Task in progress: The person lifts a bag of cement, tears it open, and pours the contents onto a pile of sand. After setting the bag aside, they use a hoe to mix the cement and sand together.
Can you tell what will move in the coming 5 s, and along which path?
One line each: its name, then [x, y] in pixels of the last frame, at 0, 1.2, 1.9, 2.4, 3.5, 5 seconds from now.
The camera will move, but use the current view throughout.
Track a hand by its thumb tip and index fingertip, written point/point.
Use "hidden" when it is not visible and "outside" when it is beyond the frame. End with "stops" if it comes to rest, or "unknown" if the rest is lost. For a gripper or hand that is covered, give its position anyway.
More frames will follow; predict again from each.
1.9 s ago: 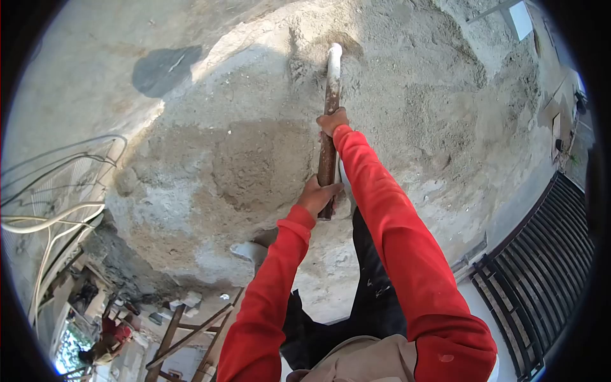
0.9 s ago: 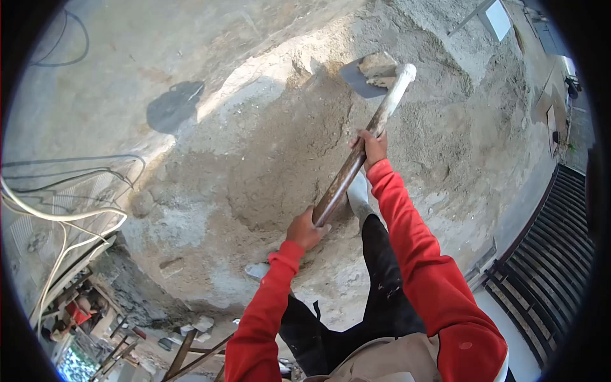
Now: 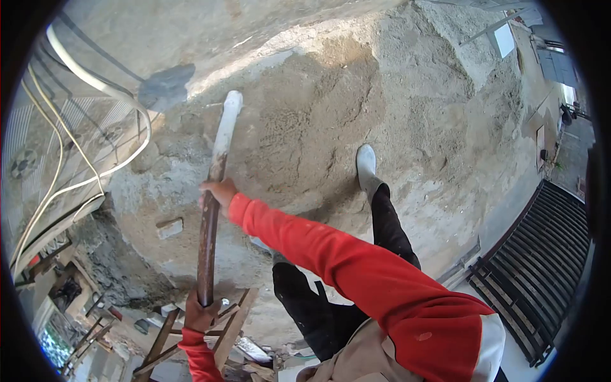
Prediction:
hoe with brown and white handle: [217, 172] [446, 132] [246, 192] [322, 236] [471, 169] [390, 186]
left hand: [218, 300]/[209, 293] [434, 143]/[429, 138] [224, 308]/[220, 296] [291, 340]/[276, 334] [468, 185]/[465, 183] [390, 203]/[386, 187]
right hand: [200, 183]/[204, 183] [429, 130]/[435, 138] [233, 188]/[236, 190] [313, 240]/[312, 243] [459, 163]/[463, 172] [375, 182]/[375, 192]

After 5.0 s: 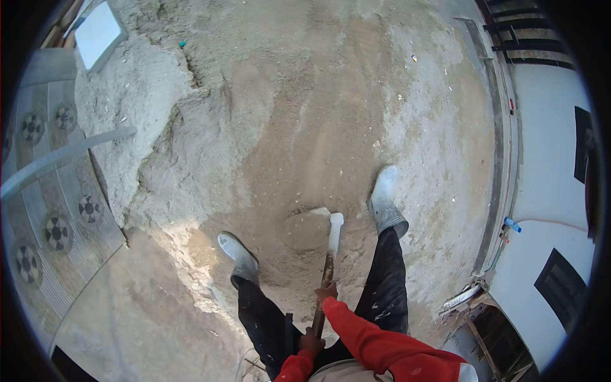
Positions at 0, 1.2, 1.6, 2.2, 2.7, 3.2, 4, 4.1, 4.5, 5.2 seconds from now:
hoe with brown and white handle: [328, 269] [195, 121] [242, 214] [206, 152] [271, 167] [200, 127] [243, 63] [248, 76] [283, 203] [315, 84]
left hand: [321, 337]/[311, 328] [230, 224]/[220, 216] [292, 287]/[282, 284] [249, 229]/[243, 226] [302, 265]/[295, 258] [241, 195]/[235, 192] [242, 120]/[230, 112] [252, 137]/[241, 129] [288, 285]/[276, 277] [307, 156]/[298, 146]
right hand: [318, 287]/[330, 279] [183, 135]/[193, 120] [240, 233]/[243, 223] [212, 162]/[219, 152] [263, 201]/[269, 187] [211, 156]/[216, 139] [236, 83]/[252, 69] [243, 91]/[257, 76] [274, 226]/[283, 216] [304, 101]/[313, 101]

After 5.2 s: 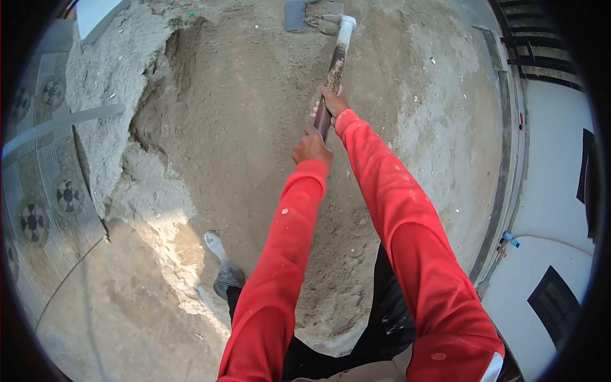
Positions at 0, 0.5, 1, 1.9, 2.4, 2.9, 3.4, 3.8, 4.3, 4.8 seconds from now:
hoe with brown and white handle: [335, 72] [313, 274] [316, 279] outside outside [294, 329] [297, 336] [294, 325] [299, 322] [296, 310]
broken grey brick: hidden hidden hidden hidden hidden outside [309, 375] [310, 380] outside outside
left hand: [319, 153]/[309, 140] [302, 343]/[292, 333] [313, 309]/[312, 308] outside [359, 373]/[342, 363] [323, 348]/[325, 340] [305, 370]/[306, 372] [307, 371]/[314, 372] outside [379, 381]/[378, 373]
right hand: [320, 90]/[329, 91] [298, 295]/[317, 287] [302, 271]/[304, 271] [339, 381]/[341, 379] [253, 371]/[255, 368] [303, 316]/[306, 312] [315, 341]/[312, 338] [319, 331]/[318, 329] [324, 323]/[320, 316] [307, 309]/[304, 306]

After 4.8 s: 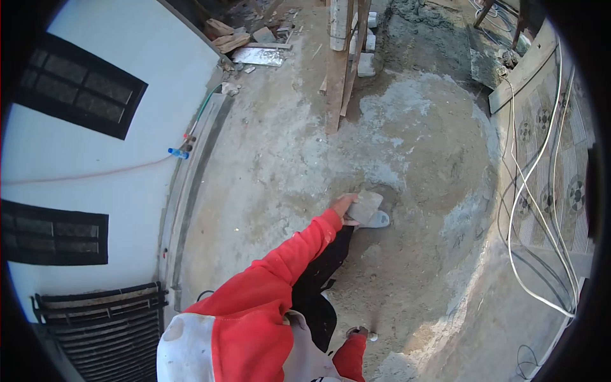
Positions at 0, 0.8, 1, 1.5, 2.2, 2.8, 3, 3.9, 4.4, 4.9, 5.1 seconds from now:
hoe with brown and white handle: [363, 334] [375, 339] [399, 328] [455, 177] [359, 366] [374, 342] [378, 339] [360, 338] [346, 339] [406, 312] [425, 244]
left hand: [357, 195]/[356, 194] [361, 344]/[356, 338] [394, 326]/[393, 321] [416, 94]/[427, 96] [343, 354]/[346, 349] [360, 349]/[359, 344] [366, 344]/[366, 339] [339, 305]/[342, 300] [336, 347]/[334, 341] [405, 291]/[399, 288] [392, 199]/[395, 195]
right hand: [361, 323]/[361, 325] [373, 329]/[370, 329] [395, 319]/[392, 316] [465, 184]/[463, 183] [362, 361]/[358, 363] [375, 334]/[370, 334] [377, 333]/[374, 331] [365, 334]/[362, 334] [341, 323]/[339, 330] [407, 300]/[404, 301] [434, 242]/[430, 242]

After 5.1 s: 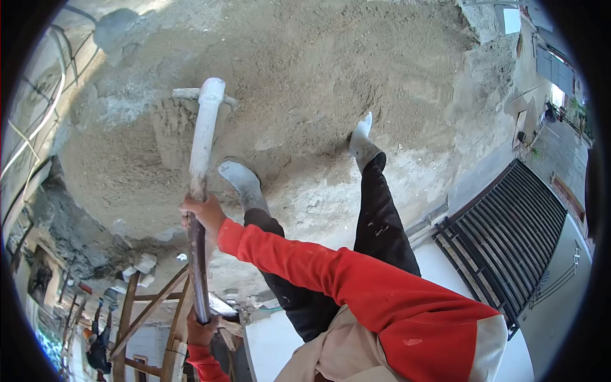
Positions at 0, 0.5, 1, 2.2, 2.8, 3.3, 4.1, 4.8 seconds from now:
hoe with brown and white handle: [198, 186] [415, 142] [428, 167] [253, 196] [250, 252] [422, 119] [187, 215] [439, 153]
small flat grey shard: [303, 114] [292, 116] [325, 166] hidden hidden hidden hidden hidden
left hand: [222, 315]/[215, 311] [296, 121]/[293, 111] [328, 180]/[325, 178] [242, 293]/[241, 277] [238, 333]/[227, 320] [422, 149]/[419, 149] [180, 318]/[175, 305] [432, 183]/[428, 182]
right hand: [183, 202]/[190, 199] [410, 135]/[412, 138] [420, 164]/[421, 166] [259, 138]/[264, 144] [236, 237]/[238, 240] [409, 120]/[412, 120] [170, 231]/[174, 232] [425, 155]/[430, 154]

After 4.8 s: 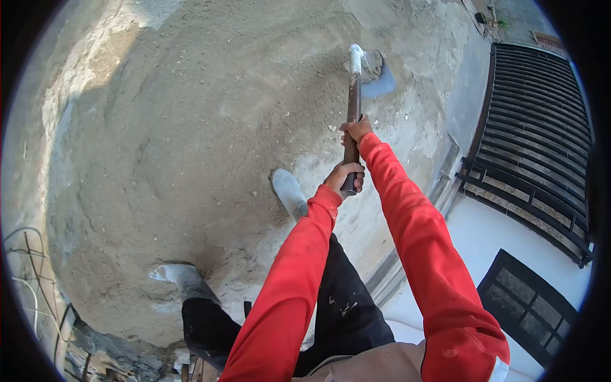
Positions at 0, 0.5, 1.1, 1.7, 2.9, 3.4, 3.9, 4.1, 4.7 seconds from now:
hoe with brown and white handle: [354, 107] [288, 160] [136, 355] [284, 259] [237, 326] [208, 308] outside [198, 362] [203, 324]
left hand: [363, 164]/[358, 165] [307, 217]/[307, 219] outside [298, 311]/[297, 309] [252, 377]/[250, 366] [218, 349]/[218, 345] outside outside [195, 361]/[190, 354]
right hand: [340, 124]/[351, 116] [280, 177]/[290, 163] [131, 357]/[135, 353] [278, 262]/[284, 258] [232, 317]/[239, 312] [209, 302]/[211, 301] outside [193, 357]/[196, 354] [201, 308]/[203, 306]

